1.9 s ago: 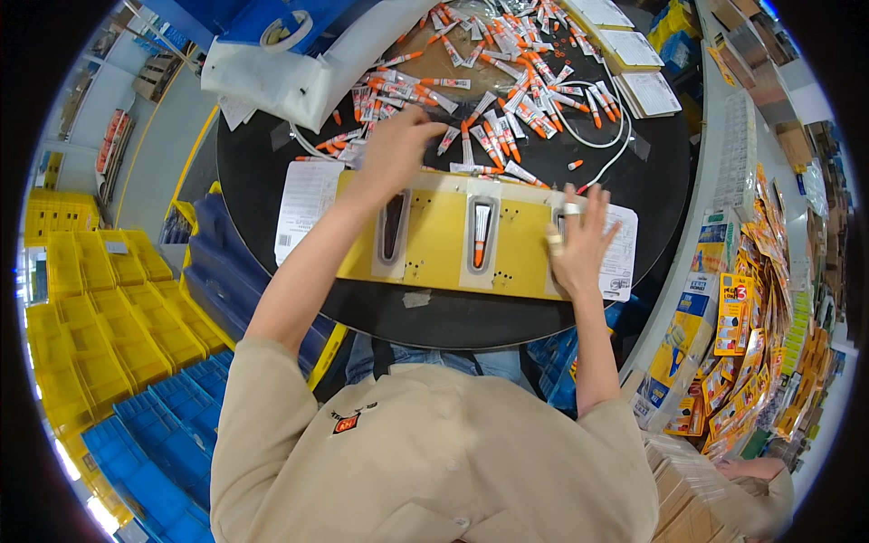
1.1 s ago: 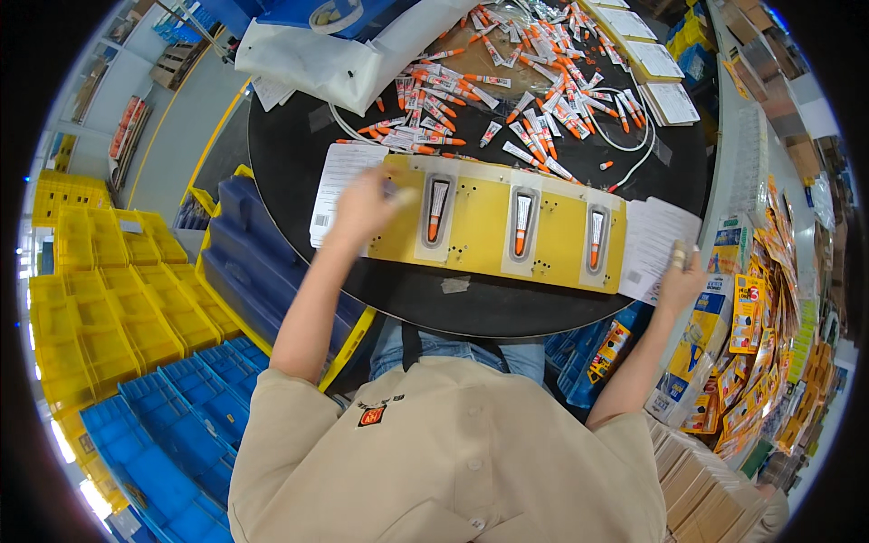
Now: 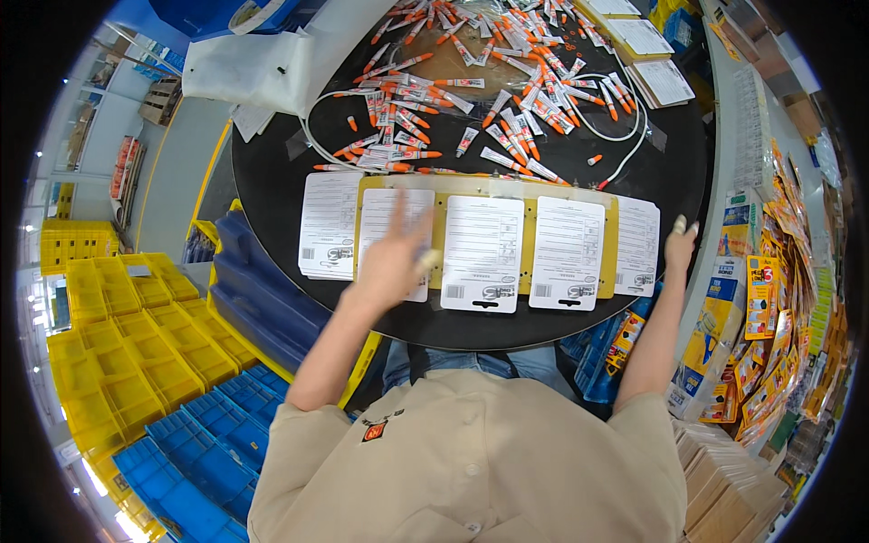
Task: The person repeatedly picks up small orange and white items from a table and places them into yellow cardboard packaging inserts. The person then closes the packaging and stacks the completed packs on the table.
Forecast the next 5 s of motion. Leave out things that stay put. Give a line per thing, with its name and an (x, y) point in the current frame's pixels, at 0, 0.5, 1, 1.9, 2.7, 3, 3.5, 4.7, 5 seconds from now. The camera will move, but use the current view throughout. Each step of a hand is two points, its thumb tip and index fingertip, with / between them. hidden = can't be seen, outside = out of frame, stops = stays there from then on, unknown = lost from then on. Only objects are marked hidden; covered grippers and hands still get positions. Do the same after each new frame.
round black turntable: (470, 143) (473, 131) (469, 125) (473, 141) stops
yellow three-slot jig: (486, 233) (374, 229) (589, 14) stops
stack of clear plastic blisters: (378, 282) (416, 299) (453, 315) (295, 264) (586, 237) (567, 243) (506, 234) (367, 198) (380, 187)
printed backing card: (395, 242) (293, 187) stops
printed backing card: (482, 252) (344, 221) hidden hidden hidden hidden hidden hidden hidden
printed backing card: (614, 7) (614, 7) (614, 7) (490, 243) hidden hidden hidden hidden hidden
printed backing card: (641, 37) (641, 37) (641, 37) (480, 245) hidden hidden hidden hidden hidden
orange-capped glue tube: hidden hidden hidden hidden hidden (623, 92) (586, 223) (586, 242) (586, 242)
left hand: (434, 259)/(431, 211) (418, 233)/(405, 193) (463, 313)/(463, 298) (279, 230)/(289, 233) (594, 253)/(582, 224) (589, 247)/(561, 218) (523, 231)/(506, 206) (400, 189)/(376, 180) (482, 122)/(456, 121)
right hand: (679, 217)/(685, 222) (579, 316)/(568, 319) (663, 256)/(672, 259) (493, 294)/(482, 263) (773, 212)/(773, 208) (632, 95)/(637, 94) (591, 220)/(592, 199) (656, 230)/(673, 230) (653, 236)/(665, 239)

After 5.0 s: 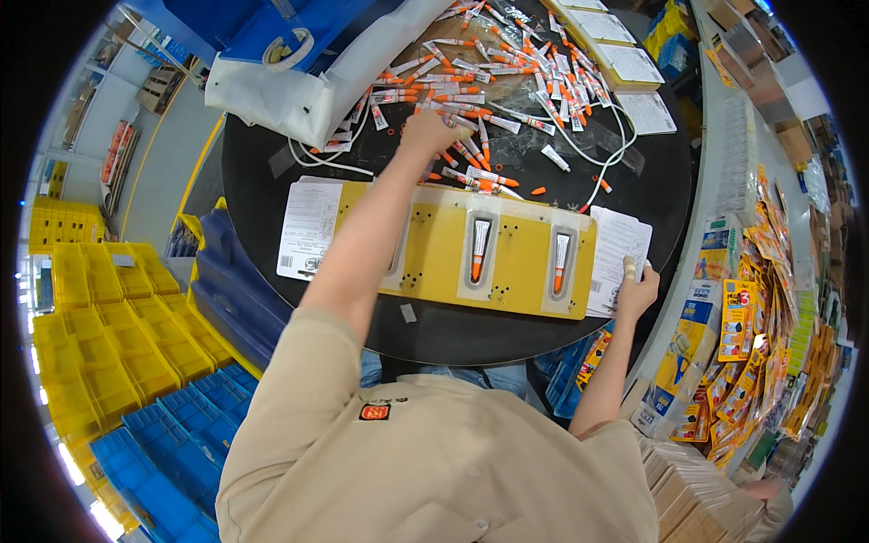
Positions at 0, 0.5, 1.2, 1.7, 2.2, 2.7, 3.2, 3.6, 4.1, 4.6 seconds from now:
yellow three-slot jig: (468, 250) (468, 250) (468, 250) (468, 250) (468, 250) (283, 173) hidden hidden hidden hidden
stack of clear plastic blisters: (361, 197) (386, 180) (285, 237) (271, 243) (311, 229) (352, 216) (339, 281) (292, 235) (362, 297) (567, 268)
printed backing card: (308, 228) (308, 228) (307, 224) (319, 231) (354, 239) (245, 131) hidden hidden hidden hidden
printed backing card: (614, 263) (569, 276) (437, 267) (437, 267) (437, 267) (437, 267) hidden hidden hidden hidden
printed backing card: (621, 261) (614, 256) (548, 264) (531, 272) (531, 272) (531, 272) hidden hidden hidden hidden
printed backing card: (579, 2) (579, 2) (579, 2) (579, 2) (579, 2) (579, 2) (579, 2) (579, 2) (391, 216) (784, 303)
printed backing card: (603, 27) (603, 27) (603, 27) (603, 27) (603, 27) (603, 27) (603, 27) (603, 27) (430, 233) (786, 307)
printed backing card: (631, 64) (631, 64) (631, 64) (631, 64) (631, 64) (631, 64) (631, 64) (631, 64) (420, 246) (788, 312)
orange-capped glue tube: hidden (400, 208) (394, 236) (394, 236) hidden hidden hidden hidden hidden hidden
left hand: (466, 138)/(440, 135) (405, 191)/(404, 185) (280, 215)/(272, 209) (280, 232)/(267, 218) (368, 255)/(372, 213) (362, 203)/(364, 196) (343, 262)/(342, 254) (281, 200)/(290, 202) (374, 294)/(371, 259) (571, 281)/(575, 252)
right hand: (629, 258)/(642, 261) (622, 274)/(632, 264) (564, 267)/(579, 242) (637, 248)/(660, 241) (664, 265)/(653, 275) (530, 350)/(515, 349) (608, 304)/(602, 307) (551, 316)/(583, 294) (418, 303)/(402, 286) (766, 310)/(753, 306)

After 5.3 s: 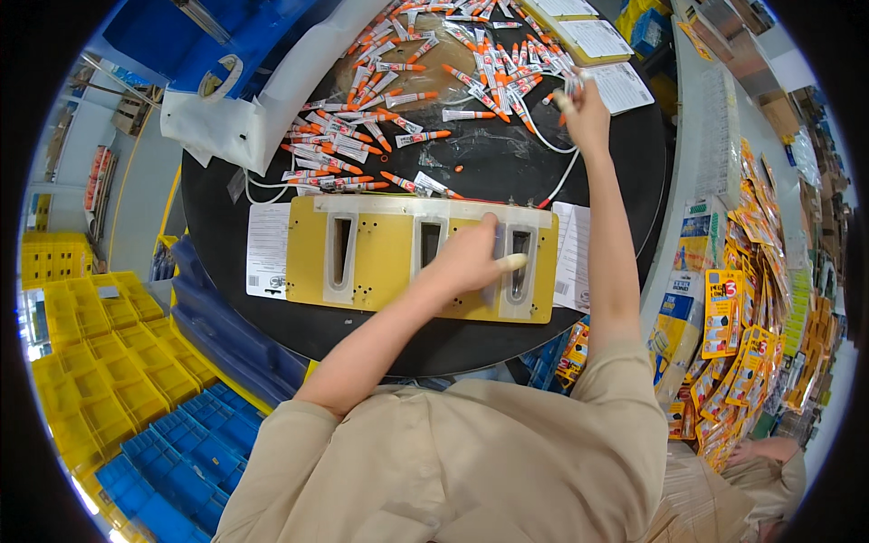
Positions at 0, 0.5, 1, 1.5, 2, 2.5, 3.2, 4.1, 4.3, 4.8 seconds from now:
stack of clear plastic blisters: (494, 258) (440, 246) (377, 250) (306, 262) (347, 175) hidden hidden hidden hidden hidden
printed backing card: (267, 250) (267, 250) (267, 250) (267, 250) (267, 250) (267, 250) (267, 250) (279, 243) (270, 245) (325, 258)
printed backing card: hidden hidden hidden hidden hidden (589, 250) (414, 265) (409, 267) (397, 268) (408, 265)
printed backing card: (573, 258) (573, 258) (573, 258) (573, 258) (592, 257) (599, 246) (446, 257) (489, 275) stops
orange-capped glue tube: (569, 95) (524, 253) (522, 257) (521, 262) (521, 262) (521, 262) (521, 262) hidden hidden hidden
orange-capped glue tube: hidden hidden (438, 174) (432, 259) (431, 254) (431, 254) hidden hidden hidden hidden
orange-capped glue tube: hidden hidden hidden hidden (419, 184) (352, 238) (358, 236) (351, 243) (351, 243) hidden
left hand: (521, 260)/(490, 238) (459, 256)/(425, 233) (391, 247)/(380, 221) (339, 244)/(316, 218) (398, 176)/(401, 174) (347, 263)/(339, 247) (349, 234)/(325, 206) (269, 246)/(248, 238) (249, 244)/(233, 238) (342, 284)/(336, 231)
right hand: (554, 94)/(571, 75) (505, 248)/(526, 208) (441, 176)/(450, 167) (439, 241)/(441, 213) (598, 241)/(633, 239) (605, 248)/(624, 241) (469, 251)/(483, 232) (494, 250)/(507, 212) (417, 260)/(424, 220) (647, 225)/(648, 242)

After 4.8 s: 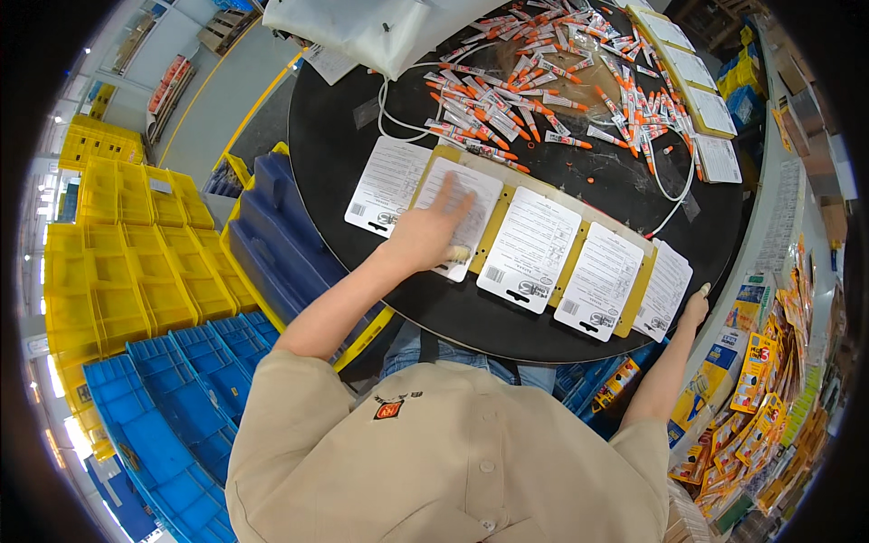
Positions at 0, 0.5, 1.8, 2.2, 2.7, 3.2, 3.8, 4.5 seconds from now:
yellow three-slot jig: (530, 242) (434, 204) hidden hidden hidden hidden hidden hidden
stack of clear plastic blisters: hidden hidden (353, 181) (437, 193) (621, 272) (563, 243) (510, 258) (430, 225)
printed backing card: (688, 68) (688, 68) (525, 248) hidden hidden hidden hidden hidden
printed backing card: (711, 111) (711, 111) (542, 265) (511, 216) hidden hidden hidden hidden
printed backing card: (452, 217) (365, 135) hidden hidden hidden hidden hidden hidden
printed backing card: (528, 250) (402, 194) hidden hidden hidden hidden hidden hidden
orange-capped glue tube: hidden hidden hidden hidden hidden (640, 227) (631, 251) (618, 279)
orange-capped glue tube: hidden hidden hidden hidden hidden hidden (561, 158) (516, 232)
left hand: (455, 248)/(469, 195) (457, 168)/(451, 136) (378, 155)/(374, 130) (443, 167)/(438, 155) (625, 282)/(616, 257) (579, 256)/(570, 236) (549, 244)/(518, 223) (456, 206)/(435, 193)
right hand: (708, 283)/(702, 299) (601, 349)/(589, 353) (550, 313)/(553, 280) (542, 242)/(540, 227) (744, 261)/(743, 251) (637, 216)/(643, 200) (554, 173)/(559, 168) (525, 212)/(527, 190)

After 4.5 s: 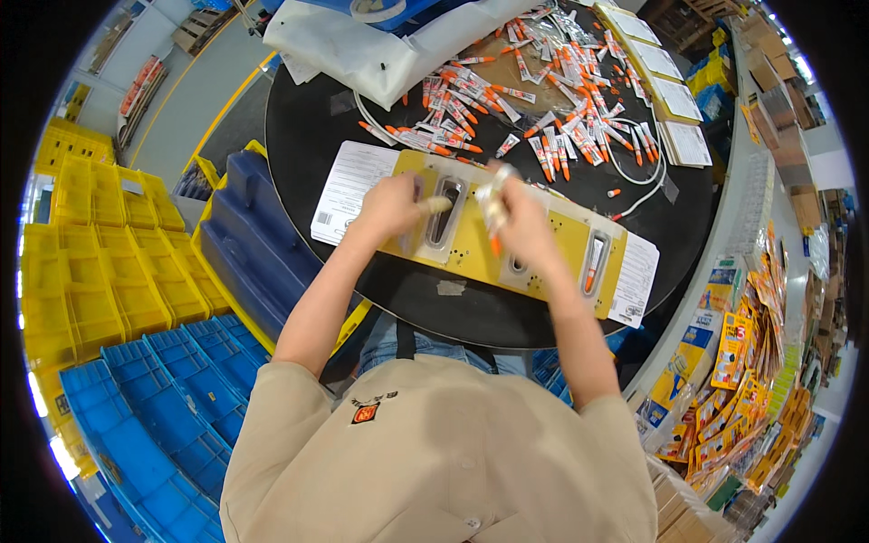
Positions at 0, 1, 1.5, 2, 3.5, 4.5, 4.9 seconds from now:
yellow three-slot jig: (505, 231) (505, 231) (505, 231) (505, 231) (373, 160) hidden hidden
stack of clear plastic blisters: (405, 217) hidden hidden hidden hidden hidden (361, 132)
printed backing card: (654, 60) (654, 60) (654, 60) (654, 60) (654, 60) (654, 60) (527, 236)
printed backing card: (678, 99) (678, 99) (678, 99) (678, 99) (678, 99) (587, 268) (511, 235)
printed backing card: (350, 193) (350, 193) (357, 196) (338, 168) (326, 94) hidden hidden
printed backing card: hidden hidden (637, 283) (497, 250) (349, 144) hidden hidden
printed backing card: (635, 280) (640, 276) (642, 279) (525, 246) (404, 224) hidden hidden
orange-capped glue tube: (490, 221) (524, 237) (524, 237) hidden hidden hidden hidden
left hand: (431, 198)/(410, 186) (442, 229)/(437, 211) (375, 185)/(343, 164) (320, 155)/(310, 147) (440, 176)/(450, 141) (367, 165)/(370, 138) (364, 135)/(366, 113)
right hand: (499, 202)/(501, 181) (628, 248)/(642, 237) (652, 278)/(662, 276) (557, 241)/(572, 232) (526, 341)/(505, 349) (574, 314)/(594, 298) (495, 281)/(492, 253)

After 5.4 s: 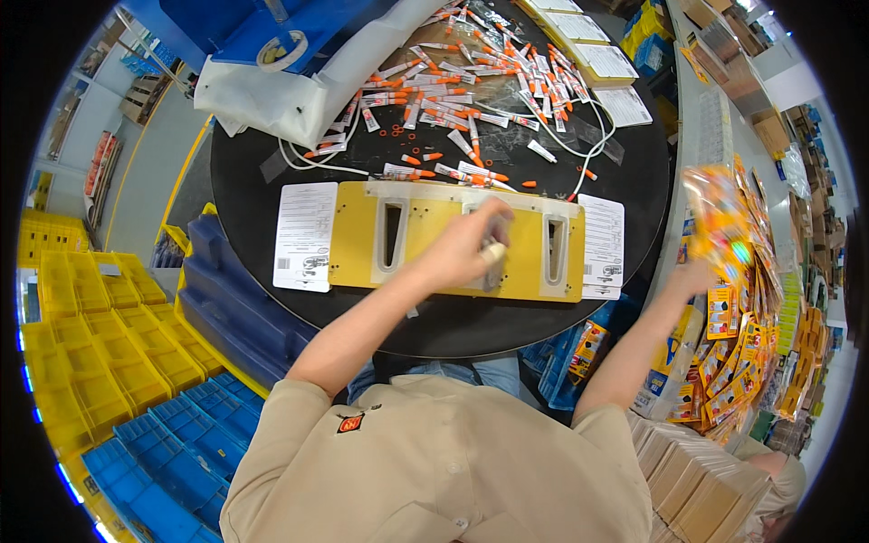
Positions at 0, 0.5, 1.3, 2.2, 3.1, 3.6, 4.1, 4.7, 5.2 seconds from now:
yellow three-slot jig: (462, 240) (462, 240) (462, 240) (462, 240) (462, 240) (462, 240) (462, 240) (407, 246) (273, 164)
stack of clear plastic blisters: (494, 247) (551, 249) (467, 238) (363, 246) hidden hidden hidden hidden hidden
printed backing card: (304, 236) (304, 236) (304, 236) (304, 236) (304, 236) (309, 235) (360, 241) (323, 226) hidden
printed backing card: hidden hidden hidden hidden (624, 232) (451, 251) stops
printed backing card: (603, 247) (603, 247) (603, 247) (601, 242) (639, 233) (481, 248) (531, 261) (474, 272) (474, 272)
orange-capped glue tube: hidden (555, 106) (550, 253) (550, 253) (550, 253) (550, 253) hidden hidden hidden
orange-capped glue tube: hidden hidden hidden hidden (399, 250) (395, 232) hidden hidden hidden
left hand: (499, 245)/(504, 220) (564, 254)/(543, 233) (485, 237)/(458, 221) (399, 234)/(360, 220) (382, 246)/(401, 235) (322, 220)/(296, 200) (325, 237)/(314, 219) (327, 215)/(337, 181) (459, 248)/(457, 229)
right hand: (716, 244)/(710, 243) (549, 108)/(557, 108) (513, 178)/(509, 166) (603, 219)/(613, 213) (643, 252)/(648, 253) (501, 246)/(512, 236) (544, 260)/(560, 231) (625, 275)/(613, 283) (614, 282)/(622, 281)

